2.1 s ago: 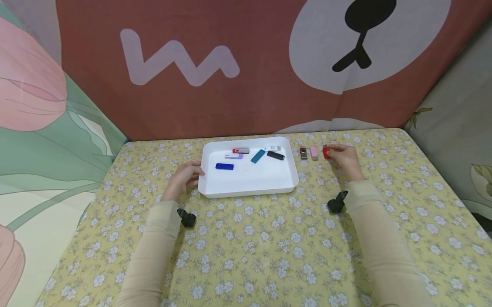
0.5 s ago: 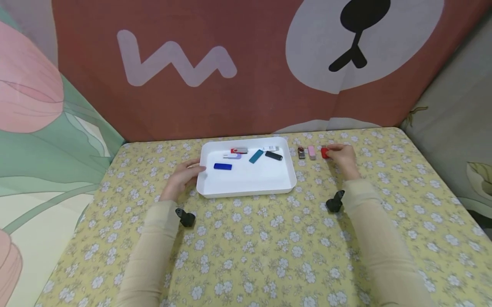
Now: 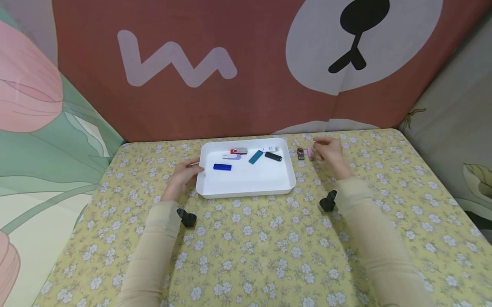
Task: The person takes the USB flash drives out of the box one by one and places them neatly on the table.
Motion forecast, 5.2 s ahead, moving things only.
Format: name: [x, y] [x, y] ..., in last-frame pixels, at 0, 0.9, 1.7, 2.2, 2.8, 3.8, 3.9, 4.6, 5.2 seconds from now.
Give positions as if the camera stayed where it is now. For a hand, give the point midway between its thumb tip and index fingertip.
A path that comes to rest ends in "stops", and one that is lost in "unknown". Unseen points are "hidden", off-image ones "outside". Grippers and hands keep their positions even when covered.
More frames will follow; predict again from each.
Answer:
black USB flash drive: [273, 156] [273, 156] [273, 156] [270, 156] [269, 157] [264, 165] [264, 165] [263, 162] [266, 155]
right hand: [317, 141] [275, 150] [273, 155] [274, 156] [272, 158] [268, 165] [268, 165] [266, 163] [268, 154]

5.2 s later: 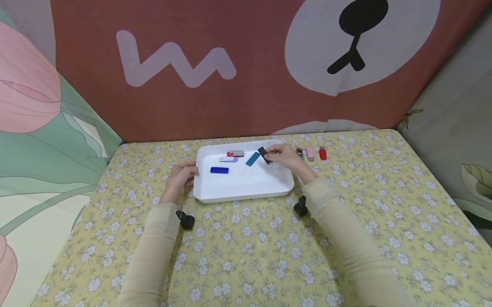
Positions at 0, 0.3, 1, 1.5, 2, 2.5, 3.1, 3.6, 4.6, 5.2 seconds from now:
black USB flash drive: [265, 155] [268, 152] [274, 148] [291, 143] [310, 138] [325, 141] [333, 145] [333, 149] stops
right hand: [267, 154] [269, 151] [276, 143] [293, 137] [314, 132] [329, 135] [337, 139] [338, 145] [338, 149] [337, 150]

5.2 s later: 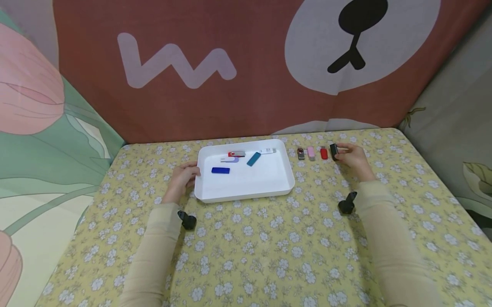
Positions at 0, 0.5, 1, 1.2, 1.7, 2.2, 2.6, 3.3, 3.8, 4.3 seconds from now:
right hand: [338, 149] [340, 150] [341, 150] [340, 151] [340, 151] [340, 151] [341, 150] [339, 145] [314, 139] [284, 143]

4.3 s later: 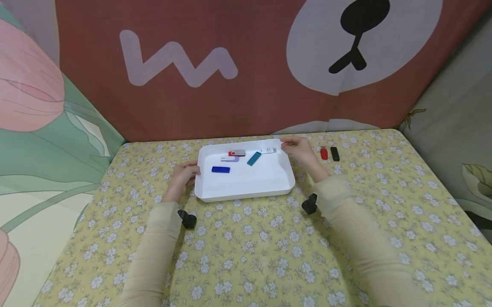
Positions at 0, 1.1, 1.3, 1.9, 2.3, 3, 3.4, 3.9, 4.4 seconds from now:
right hand: [284, 143] [266, 151] [264, 153] [262, 157] [259, 158] [257, 162] [256, 164] [256, 165] [257, 161]

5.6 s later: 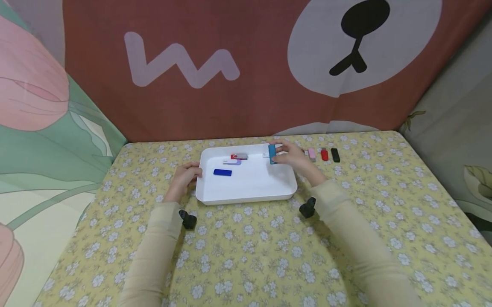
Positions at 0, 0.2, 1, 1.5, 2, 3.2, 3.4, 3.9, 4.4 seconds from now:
teal USB flash drive: [272, 153] [277, 153] [295, 155] [303, 159] [306, 164] [306, 169] stops
right hand: [273, 151] [278, 148] [295, 148] [304, 153] [307, 159] [307, 164] stops

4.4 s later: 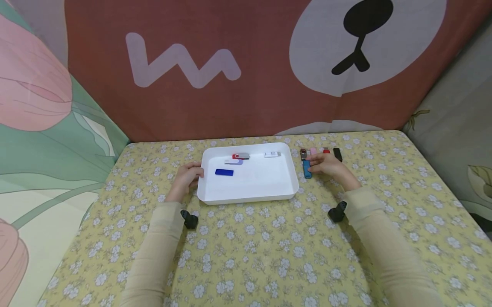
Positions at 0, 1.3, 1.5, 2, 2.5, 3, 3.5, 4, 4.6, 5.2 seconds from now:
right hand: [309, 164] [310, 165] [310, 165] [312, 163] [303, 148] [282, 148] [269, 154] [270, 154] stops

